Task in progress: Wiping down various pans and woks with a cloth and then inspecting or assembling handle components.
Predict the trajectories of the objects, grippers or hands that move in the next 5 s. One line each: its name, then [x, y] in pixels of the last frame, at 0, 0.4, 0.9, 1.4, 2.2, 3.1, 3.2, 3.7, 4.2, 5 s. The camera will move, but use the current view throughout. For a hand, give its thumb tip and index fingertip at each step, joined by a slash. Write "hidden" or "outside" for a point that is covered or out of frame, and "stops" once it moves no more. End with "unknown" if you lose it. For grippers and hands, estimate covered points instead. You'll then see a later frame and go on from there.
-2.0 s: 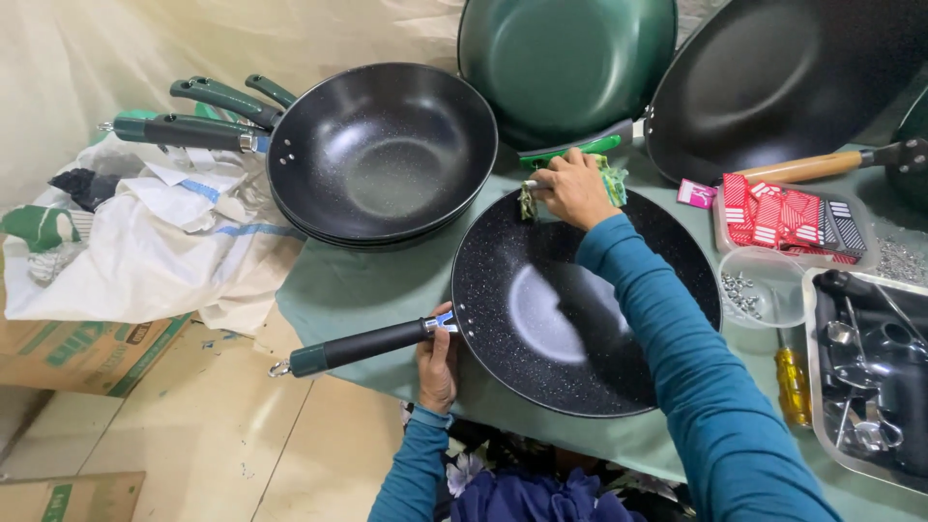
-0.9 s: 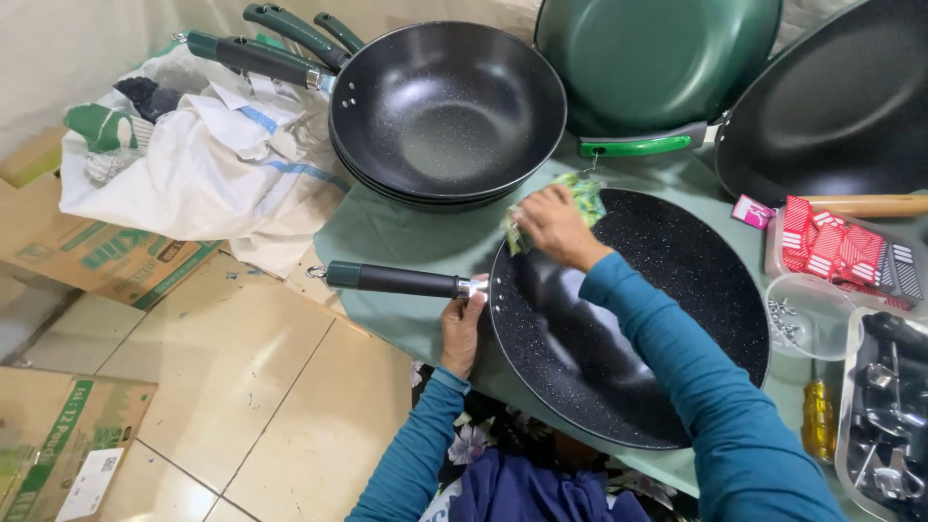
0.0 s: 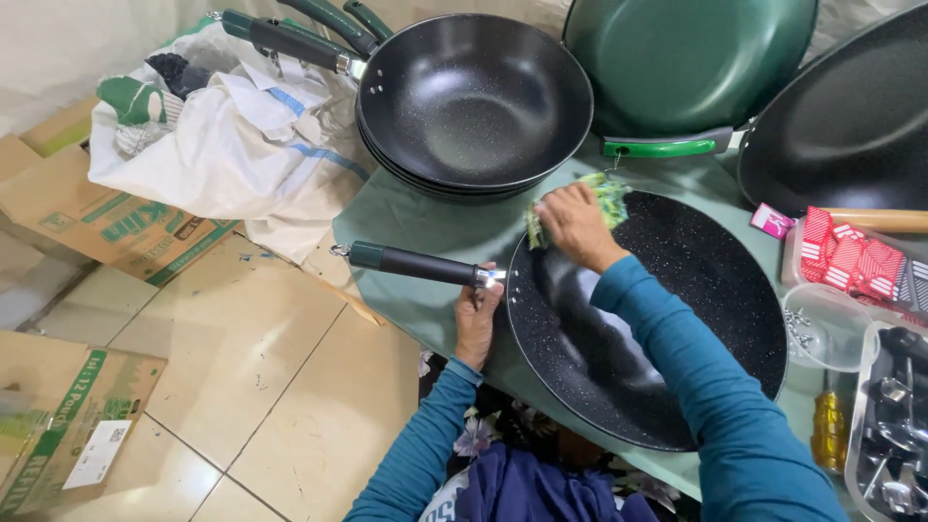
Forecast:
black speckled wok with handle: [645, 319] [643, 322] [641, 319] [634, 319] [636, 341] [636, 340] [637, 340] [637, 343] [660, 344] [645, 344]
green patterned cloth: [594, 200] [627, 200] [591, 201] [668, 215] [757, 359] [685, 437] [655, 438] [672, 442] [716, 405] [581, 313]
left hand: [499, 285]/[490, 265] [498, 287]/[487, 270] [498, 288]/[488, 268] [499, 287]/[488, 266] [494, 291]/[493, 273] [493, 293]/[490, 276] [490, 294]/[489, 276] [492, 296]/[487, 275] [474, 344]/[477, 336] [567, 336]/[588, 282]
right hand: [534, 211]/[547, 215] [564, 192]/[578, 199] [532, 213]/[548, 215] [674, 212]/[688, 211] [781, 344]/[781, 328] [588, 455]/[594, 428] [559, 469]/[558, 407] [603, 496]/[599, 425] [715, 424]/[712, 377] [718, 424]/[720, 388]

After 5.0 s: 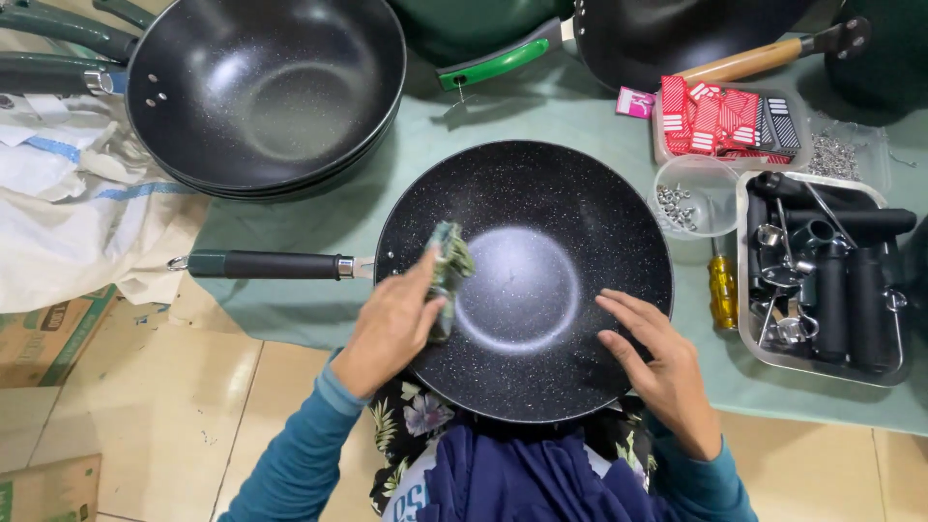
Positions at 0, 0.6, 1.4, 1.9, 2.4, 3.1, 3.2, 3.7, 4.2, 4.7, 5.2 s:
black speckled wok with handle: [523, 280] [523, 284] [523, 274] [524, 272] stops
green patterned cloth: [447, 273] [519, 285] [493, 284] [504, 270] [502, 232] [510, 217] [514, 213] [463, 286] [536, 220] [522, 300] [483, 309]
left hand: [444, 300]/[437, 240] [535, 353]/[561, 309] [510, 347]/[528, 311] [520, 318]/[541, 298] [509, 284]/[541, 256] [528, 263]/[547, 231] [533, 256]/[550, 224] [471, 337]/[491, 313] [546, 274]/[570, 238] [525, 348]/[544, 332] [348, 282]/[360, 273]
right hand: [603, 338]/[599, 301] [583, 340]/[578, 314] [591, 310]/[587, 293] [591, 311]/[586, 295] [585, 310]/[583, 290] [585, 307]/[584, 290] [584, 308]/[583, 291] [584, 310]/[581, 291] [586, 308]/[582, 293] [572, 315]/[567, 301] [503, 354]/[464, 334]

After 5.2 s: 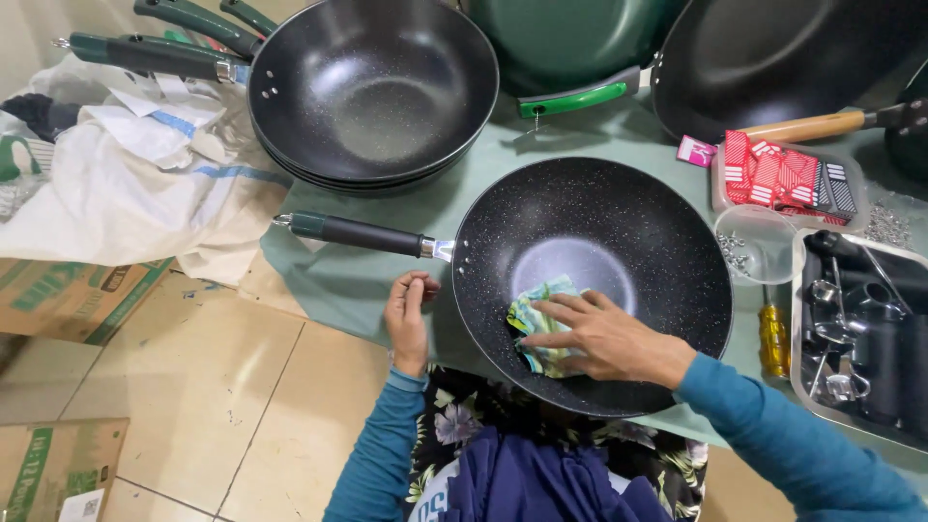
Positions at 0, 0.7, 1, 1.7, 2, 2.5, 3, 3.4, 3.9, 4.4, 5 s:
black speckled wok with handle: [592, 286] [591, 287] [589, 287] [588, 287] [589, 287] [587, 285] [590, 284] [587, 286] [578, 292] [466, 147] [365, 67]
green patterned cloth: [545, 322] [529, 268] [475, 319] [663, 304] [647, 330] [805, 308] [761, 342] [746, 354] stops
left hand: [416, 281]/[428, 274] [449, 279]/[462, 267] [450, 280]/[460, 270] [449, 279]/[457, 265] [450, 278]/[456, 261] [443, 282]/[454, 265] [454, 310]/[456, 278] [508, 347]/[486, 301] [487, 374]/[468, 326] [393, 279]/[345, 232] [315, 141]/[263, 122]
right hand: [560, 368]/[523, 344] [504, 311]/[489, 261] [464, 355]/[449, 298] [630, 349]/[621, 320] [634, 364]/[607, 349] [789, 339]/[778, 298] [722, 350]/[726, 328] [671, 363]/[675, 351] [670, 387]/[675, 350] [577, 249]/[583, 217] [450, 123]/[465, 89]

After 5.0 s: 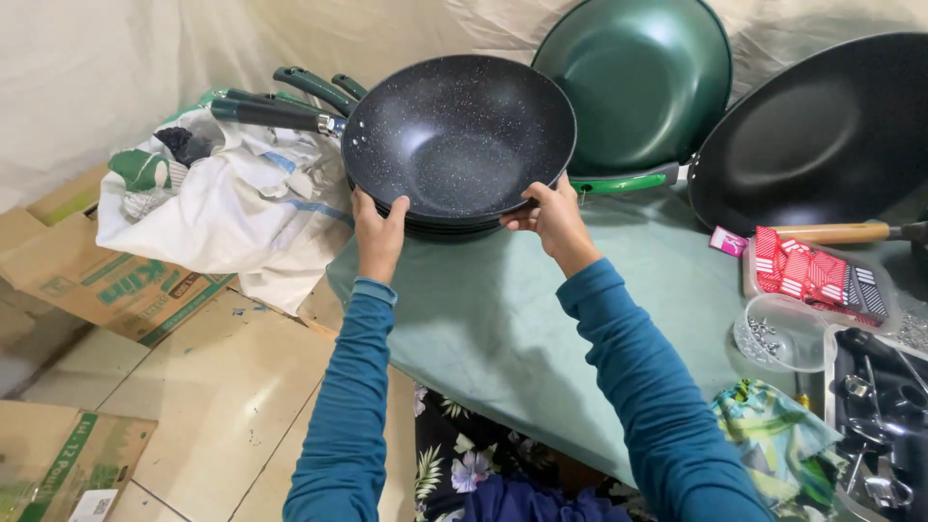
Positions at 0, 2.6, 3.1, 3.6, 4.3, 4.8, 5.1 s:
black speckled wok with handle: [460, 139] [444, 151] stops
green handleless wok with black interior: hidden outside outside outside [770, 223] [713, 253] [640, 274]
left hand: [403, 194]/[360, 173] outside outside [901, 321]/[828, 266] [680, 318]/[682, 309] [706, 390]/[715, 382] [711, 417]/[721, 372]

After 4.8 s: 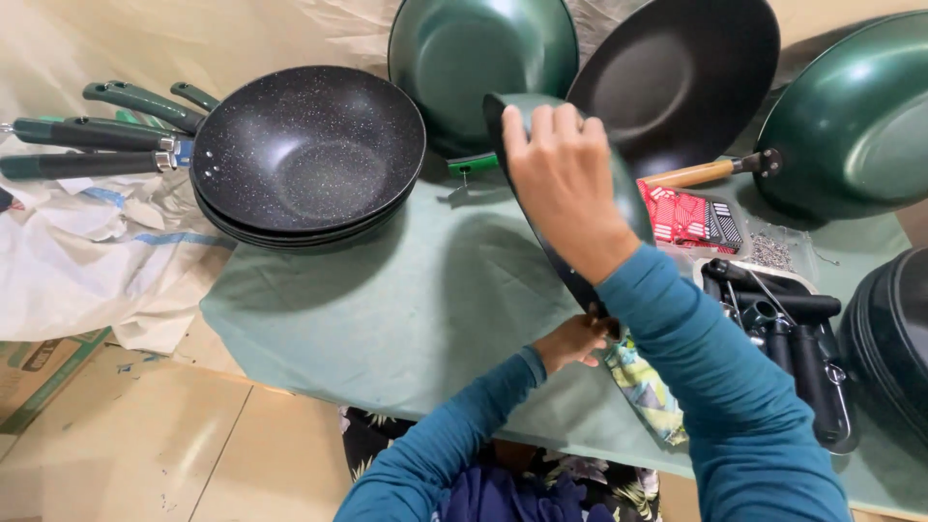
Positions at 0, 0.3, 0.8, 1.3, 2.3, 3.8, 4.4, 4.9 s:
green patterned cloth: [645, 386] [645, 386] [645, 386] [645, 386] [645, 386] [605, 375] [541, 389] [538, 389]
green handleless wok with black interior: [580, 210] [518, 242] [497, 297] [475, 308] [506, 292] [525, 262] [531, 260] [531, 269]
left hand: [606, 336]/[613, 327] [610, 360]/[613, 318] [568, 385]/[573, 373] [516, 417]/[536, 419] [391, 314]/[398, 302] [468, 335]/[435, 307] [480, 322]/[442, 285] [476, 342]/[443, 312]
right hand: [526, 138]/[517, 125] [429, 242]/[427, 233] [419, 370]/[418, 369] [550, 314]/[540, 297] [609, 354]/[602, 350] [611, 406]/[614, 373] [543, 380]/[557, 373] [535, 405]/[551, 374]

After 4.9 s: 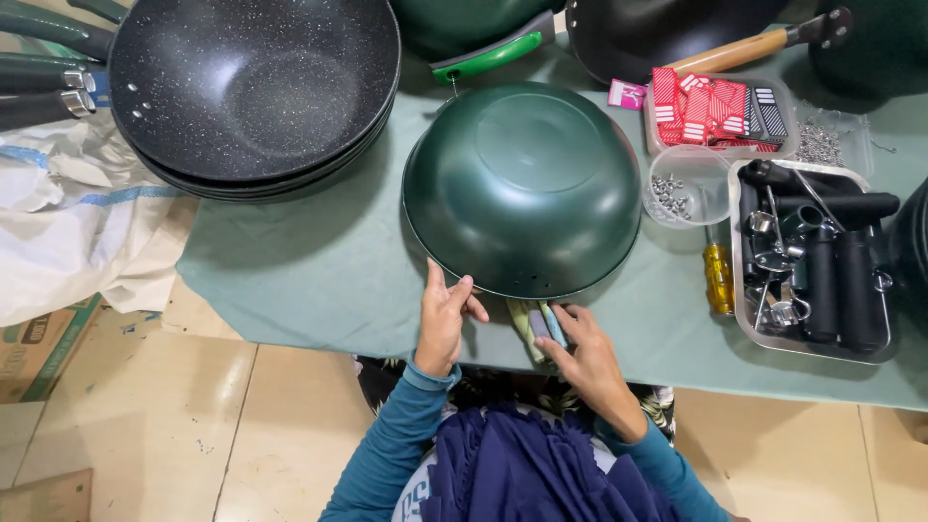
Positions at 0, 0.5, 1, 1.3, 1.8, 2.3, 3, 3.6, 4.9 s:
green patterned cloth: [536, 326] [512, 324] [511, 321] [513, 321] [524, 318] stops
chrome handle bracket: [767, 242] [767, 242] [767, 242] [767, 242] [767, 242] [767, 242] [753, 237] [760, 253] [531, 184]
left hand: [467, 277]/[429, 247] [469, 282]/[430, 251] [464, 289]/[430, 261] [456, 294]/[443, 262] [560, 258]/[573, 234] [655, 221]/[667, 213] [730, 276]/[736, 260] [700, 260]/[714, 243] [515, 191]/[529, 170]
right hand: [535, 336]/[551, 302] [519, 321]/[526, 297] [525, 328]/[532, 305] [532, 329]/[533, 306] [652, 269]/[649, 255] [707, 209]/[698, 189] [783, 272]/[783, 246] [770, 244]/[769, 237] [577, 204]/[550, 195]

